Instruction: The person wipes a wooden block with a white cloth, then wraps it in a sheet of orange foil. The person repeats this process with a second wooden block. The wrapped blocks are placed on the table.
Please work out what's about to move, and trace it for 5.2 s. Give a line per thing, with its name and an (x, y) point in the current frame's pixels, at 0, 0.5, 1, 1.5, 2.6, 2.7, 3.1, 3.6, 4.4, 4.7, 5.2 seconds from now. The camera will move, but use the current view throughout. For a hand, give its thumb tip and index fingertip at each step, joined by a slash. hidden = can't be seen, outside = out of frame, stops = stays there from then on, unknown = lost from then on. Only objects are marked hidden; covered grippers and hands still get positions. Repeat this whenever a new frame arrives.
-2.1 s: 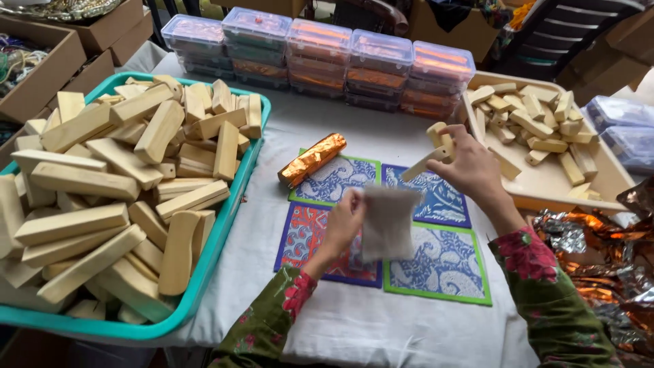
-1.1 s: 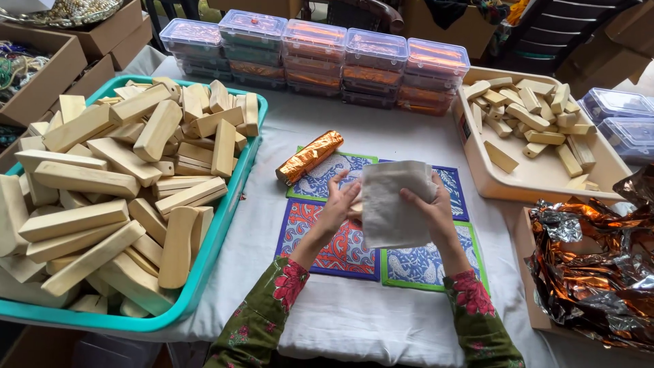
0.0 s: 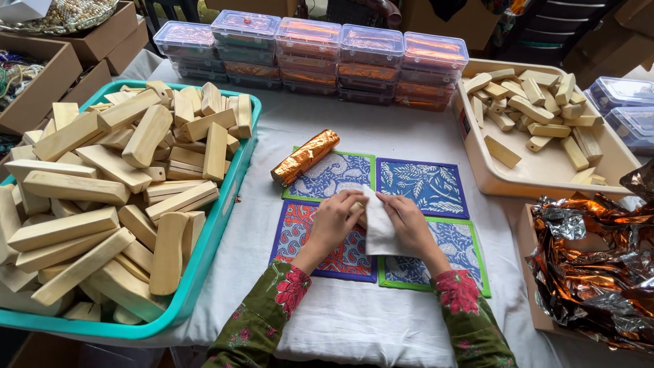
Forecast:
white cloth: (379, 227) (373, 222) (388, 219) (399, 209) (396, 192) (402, 196) (389, 202) (384, 202) (404, 188) (392, 193) (406, 199)
curved wooden block: hidden (358, 214) (369, 211) (374, 204) (399, 220) (398, 220) (386, 197) (369, 198) (404, 217) (391, 200) (379, 197)
left hand: (361, 208)/(364, 196) (356, 204)/(359, 195) (371, 221)/(373, 202) (374, 210)/(369, 200) (400, 251)/(393, 209) (400, 253)/(394, 210) (386, 229)/(375, 191) (385, 221)/(366, 179) (397, 243)/(399, 227) (391, 232)/(395, 211) (377, 214)/(369, 186)
right hand: (387, 205)/(381, 190) (374, 216)/(372, 194) (389, 200)/(387, 202) (418, 188)/(404, 190) (410, 191)/(394, 192) (411, 192)/(395, 192) (393, 197)/(391, 183) (384, 203)/(377, 195) (421, 190)/(404, 190) (405, 193)/(391, 187) (407, 192)/(396, 192)

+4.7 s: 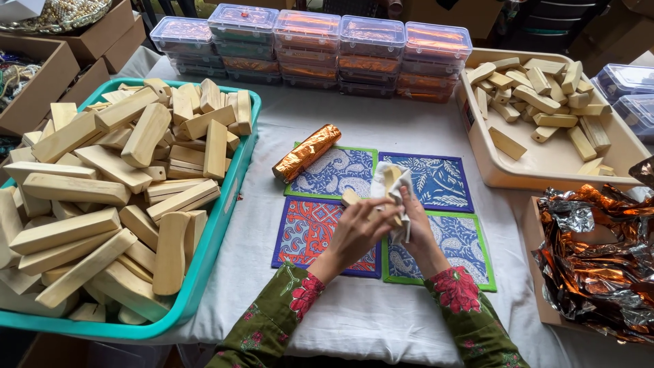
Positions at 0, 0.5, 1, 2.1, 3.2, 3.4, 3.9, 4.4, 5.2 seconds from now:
white cloth: (393, 189) (407, 195) (419, 181) (383, 197) (400, 183) (402, 184) (385, 198) (415, 186) (405, 193)
curved wooden block: (392, 196) (388, 192) (417, 208) (384, 195) (420, 223) (407, 217) (380, 191) (399, 183) (379, 212)
straight wooden block: (354, 200) (354, 200) (354, 200) (354, 200) (354, 200) (354, 200) (354, 200) (372, 219) (365, 190)
left hand: (392, 229)/(396, 208) (378, 211)/(370, 182) (396, 230)/(393, 216) (381, 222)/(357, 167) (406, 253)/(408, 239) (400, 246)/(403, 232) (378, 220)/(368, 181) (370, 229)/(365, 203) (360, 196)/(356, 190)
right hand: (407, 189)/(392, 183) (409, 188)/(398, 188) (443, 183)/(426, 178) (384, 200)/(374, 198) (426, 186)/(406, 188) (412, 187)/(397, 188) (384, 198)/(374, 193) (415, 186)/(406, 182) (428, 182)/(405, 181)

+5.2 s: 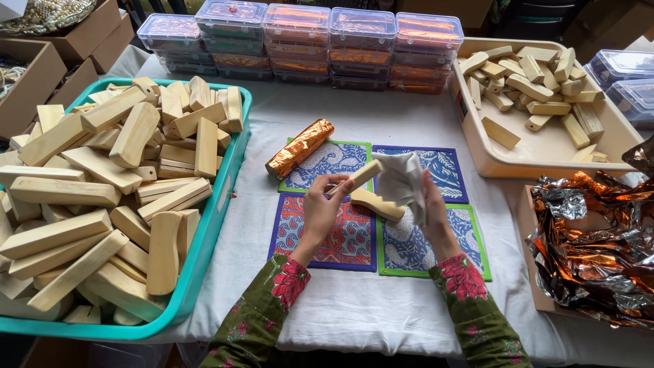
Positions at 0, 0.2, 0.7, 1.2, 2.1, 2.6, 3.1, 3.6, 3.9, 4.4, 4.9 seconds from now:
white cloth: (402, 184) (385, 190) (397, 184) (379, 185) (393, 181) (409, 172) (409, 174) (417, 186) (394, 182) (371, 197) (412, 179)
straight wooden block: (357, 179) (363, 203) (391, 200) (370, 176) (362, 195) (408, 216) (406, 208) (395, 187) (393, 191) (358, 173) (404, 211)
left hand: (356, 188)/(352, 183) (370, 200)/(365, 191) (392, 230)/(389, 195) (388, 227)/(366, 174) (368, 194)/(353, 186) (405, 244)/(406, 223) (403, 250)/(418, 236) (381, 225)/(395, 216) (384, 229)/(400, 218) (373, 204)/(350, 160) (397, 235)/(397, 213)
right hand: (424, 172)/(402, 172) (400, 181)/(389, 170) (414, 178)/(400, 168) (394, 184)/(380, 177) (400, 184)/(395, 173) (426, 177)/(411, 176) (425, 178)/(410, 178) (429, 183)/(405, 171) (416, 179)/(399, 170) (379, 193)/(376, 178) (426, 174)/(413, 171)

